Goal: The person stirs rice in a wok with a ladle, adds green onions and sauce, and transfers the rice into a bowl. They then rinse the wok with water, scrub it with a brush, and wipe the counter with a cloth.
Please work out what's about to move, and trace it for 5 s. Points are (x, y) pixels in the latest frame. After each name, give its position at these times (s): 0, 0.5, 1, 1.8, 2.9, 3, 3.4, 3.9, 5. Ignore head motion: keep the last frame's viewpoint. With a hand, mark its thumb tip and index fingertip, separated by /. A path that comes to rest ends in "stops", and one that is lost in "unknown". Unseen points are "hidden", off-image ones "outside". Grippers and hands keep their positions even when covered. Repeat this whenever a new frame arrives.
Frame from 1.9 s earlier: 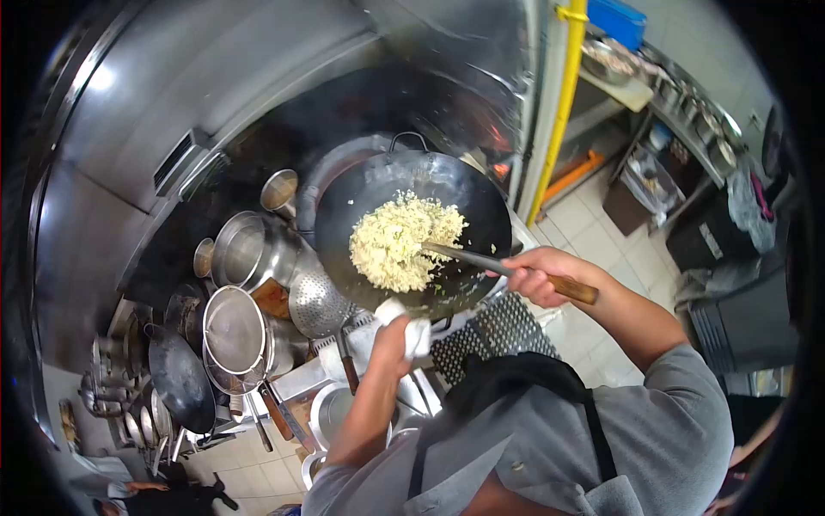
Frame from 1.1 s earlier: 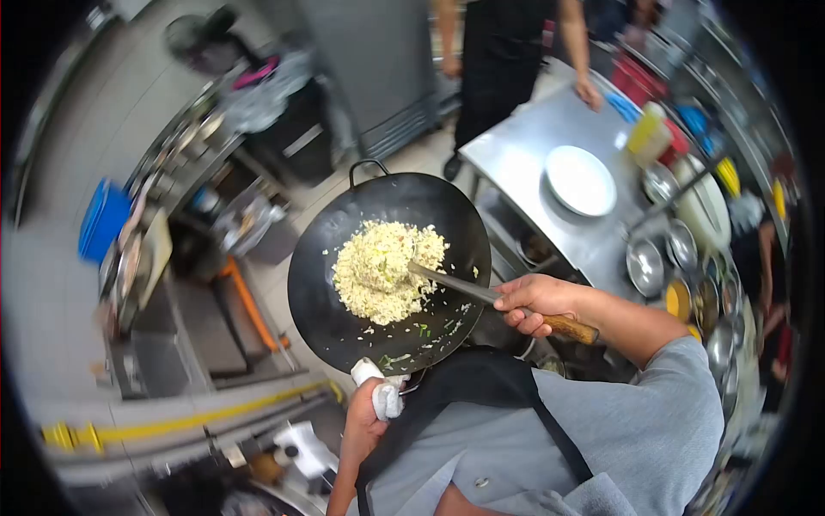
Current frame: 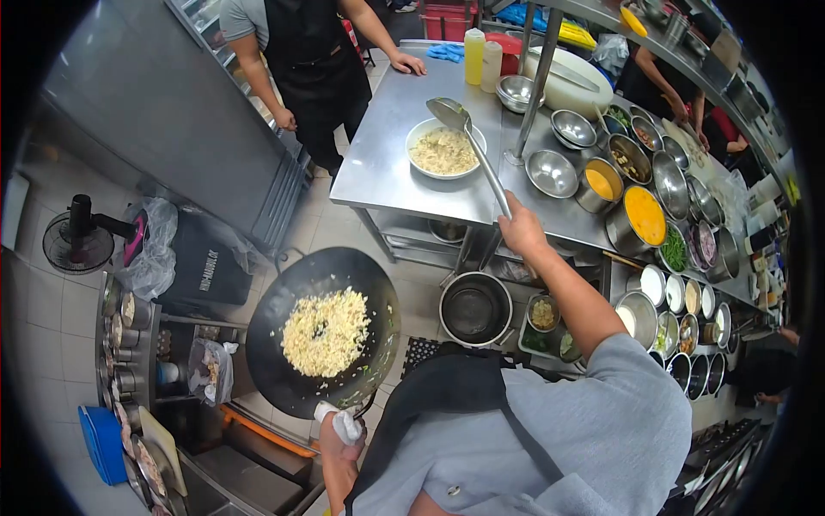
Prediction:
black wok: (322, 333) (291, 339) (297, 337) (334, 289) (336, 364) (334, 362) (317, 373) (297, 351) (323, 328)
long metal ladle with wooden handle: (486, 166) (363, 242) (327, 344) (485, 184) (490, 164) (492, 163) (417, 215) (330, 308) (333, 343)
white cloth: (339, 421) (325, 390) (350, 375) (359, 386) (363, 422) (362, 422) (353, 441) (369, 396) (358, 373)
left hand: (341, 409)/(342, 408) (313, 378)/(319, 380) (343, 368)/(346, 363) (358, 372)/(367, 369) (355, 410)/(362, 410) (354, 410)/(361, 410) (342, 425)/(347, 422) (357, 386)/(354, 379) (354, 359)/(358, 360)
right hand: (504, 216)/(510, 189) (409, 265)/(403, 252) (348, 347)/(347, 342) (533, 227)/(522, 205) (520, 214)/(519, 181) (519, 212)/(521, 180) (462, 252)/(447, 228) (353, 324)/(348, 306) (360, 343)/(356, 335)

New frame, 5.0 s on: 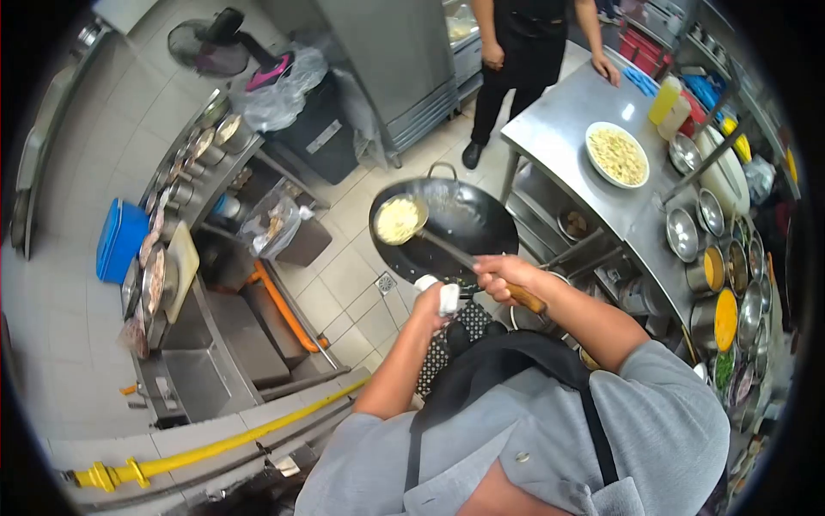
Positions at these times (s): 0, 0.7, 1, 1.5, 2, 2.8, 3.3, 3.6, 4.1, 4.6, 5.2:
black wok: (445, 235) (440, 290) (411, 287) (377, 325) (388, 489) outside outside outside stops
long metal ladle with wooden handle: (452, 252) (652, 196) (656, 194) (531, 218) (385, 418) outside outside outside outside outside outside
white cloth: (442, 295) (431, 329) (405, 329) (386, 394) outside outside outside outside outside (421, 451) (426, 456)
left hand: (446, 281)/(449, 284) (438, 318)/(441, 324) (411, 318)/(413, 323) (379, 379)/(387, 381) outside outside outside outside outside (421, 462)/(409, 459) (422, 462)/(416, 457)
right hand: (480, 266)/(475, 258) (653, 247)/(664, 220) (653, 249)/(666, 223) (565, 280)/(559, 244) (482, 388)/(436, 388) outside outside outside outside outside outside

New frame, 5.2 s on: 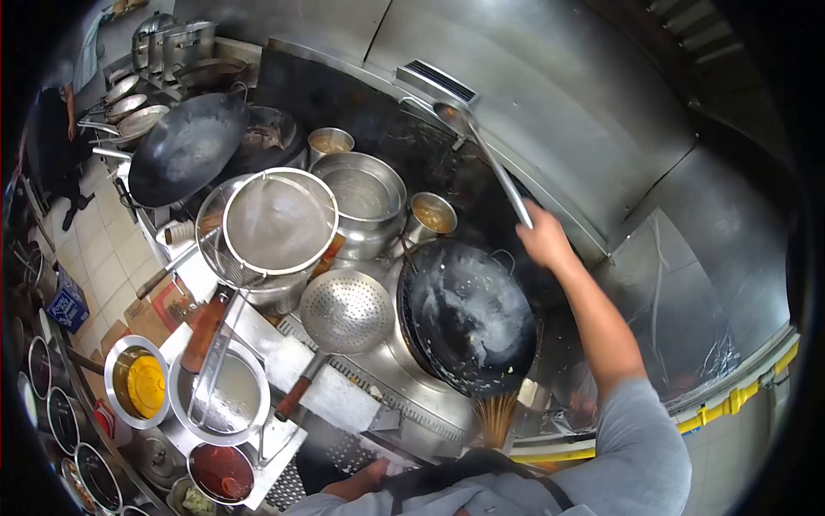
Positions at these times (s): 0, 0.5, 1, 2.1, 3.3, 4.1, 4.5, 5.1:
long metal ladle with wooden handle: (496, 168) (454, 129) (360, 179) (649, 396) (618, 336) (447, 343) (405, 310) (406, 326)
white cloth: (391, 467) (297, 449) (286, 419) (498, 428) (459, 345) (340, 409) (325, 369) (338, 388)
bamboo wok brush: (495, 421) (495, 421) (495, 421) (495, 421) (477, 329) (521, 323) (483, 307) (440, 304)
metal swivel faucet spout: (423, 107) (397, 124) (421, 122) stops
left hand: (394, 462)/(399, 460) (303, 458)/(305, 445) (293, 430)/(301, 406) (504, 410)/(521, 417) (463, 339)/(465, 350) (341, 429)/(331, 401) (338, 389)/(324, 378) (348, 400)/(333, 383)
right hand: (525, 228)/(524, 205) (523, 218)/(515, 183) (374, 218)/(380, 220) (516, 438)/(508, 442) (502, 351)/(503, 341) (537, 344)/(536, 335) (505, 330)/(506, 317) (469, 332)/(468, 317)

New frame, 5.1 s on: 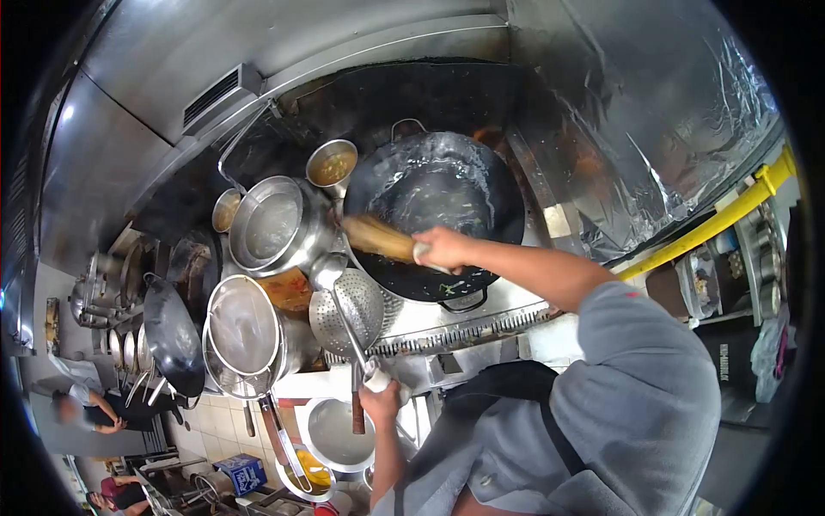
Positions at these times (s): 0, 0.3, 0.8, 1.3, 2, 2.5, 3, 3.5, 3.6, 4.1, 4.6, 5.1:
black wok: (434, 215) (434, 215) (436, 219) (430, 236) (430, 253) (430, 250) (473, 247) (445, 239) (446, 234) (434, 225) (433, 251) (433, 251)
white cloth: (380, 379) (372, 374) (470, 302) (440, 342) (390, 369) (360, 348) (390, 352) (416, 340) (428, 327) (441, 317) (394, 353) (402, 376)
bamboo wok brush: (391, 243) (412, 198) (478, 232) (527, 210) (506, 184) (536, 216) (531, 250) (541, 46) (492, 29) (483, 206) (482, 147) (554, 273)
left hand: (393, 382)/(375, 378) (389, 372)/(370, 365) (460, 292)/(471, 289) (435, 334)/(435, 329) (395, 365)/(392, 364) (363, 345)/(357, 337) (401, 370)/(375, 342) (410, 332)/(414, 337) (425, 317)/(431, 322) (438, 304)/(444, 308) (407, 350)/(399, 351) (420, 374)/(381, 368)
right hand: (426, 252)/(418, 234) (431, 223)/(434, 214) (528, 251)/(515, 239) (567, 236)/(551, 218) (543, 209)/(540, 190) (562, 243)/(558, 221) (544, 287)/(545, 272) (579, 94)/(581, 55) (522, 70)/(531, 41) (496, 228)/(492, 214) (504, 189)/(510, 178) (562, 333)/(567, 300)

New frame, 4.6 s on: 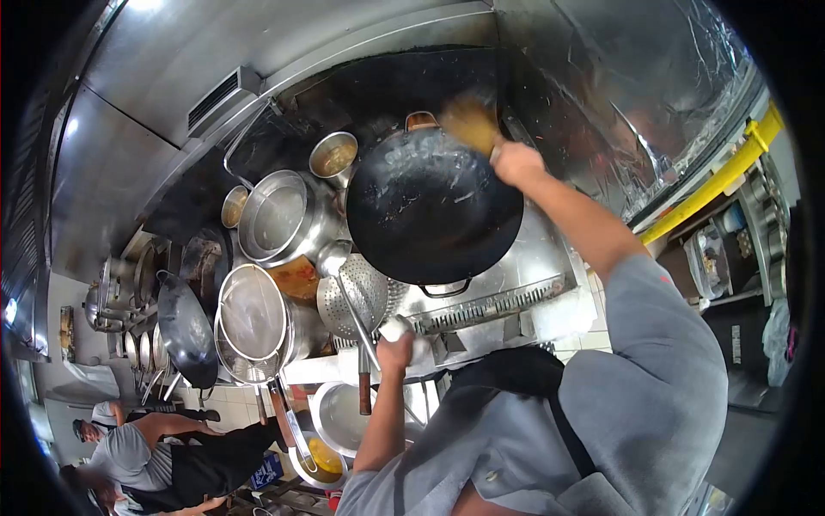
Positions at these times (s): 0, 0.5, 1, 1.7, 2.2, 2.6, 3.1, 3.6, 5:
white cloth: (397, 333) (404, 354) (411, 366) (411, 366) (411, 366) (411, 366) (411, 366) hidden hidden
bamboo wok brush: (476, 129) (555, 249) (545, 247) hidden hidden hidden hidden hidden hidden
left hand: (410, 330)/(403, 331) (422, 352)/(384, 347) (466, 461)/(442, 462) (534, 507)/(528, 507) (617, 438)/(618, 433) (629, 413)/(631, 408) (616, 455)/(618, 450) (673, 502)/(674, 489) outside
right hand: (496, 166)/(502, 156) (563, 308)/(566, 274) (531, 355)/(528, 350) (520, 404)/(518, 394) (494, 439)/(484, 433) (523, 372)/(515, 365) (509, 452)/(501, 446) outside outside

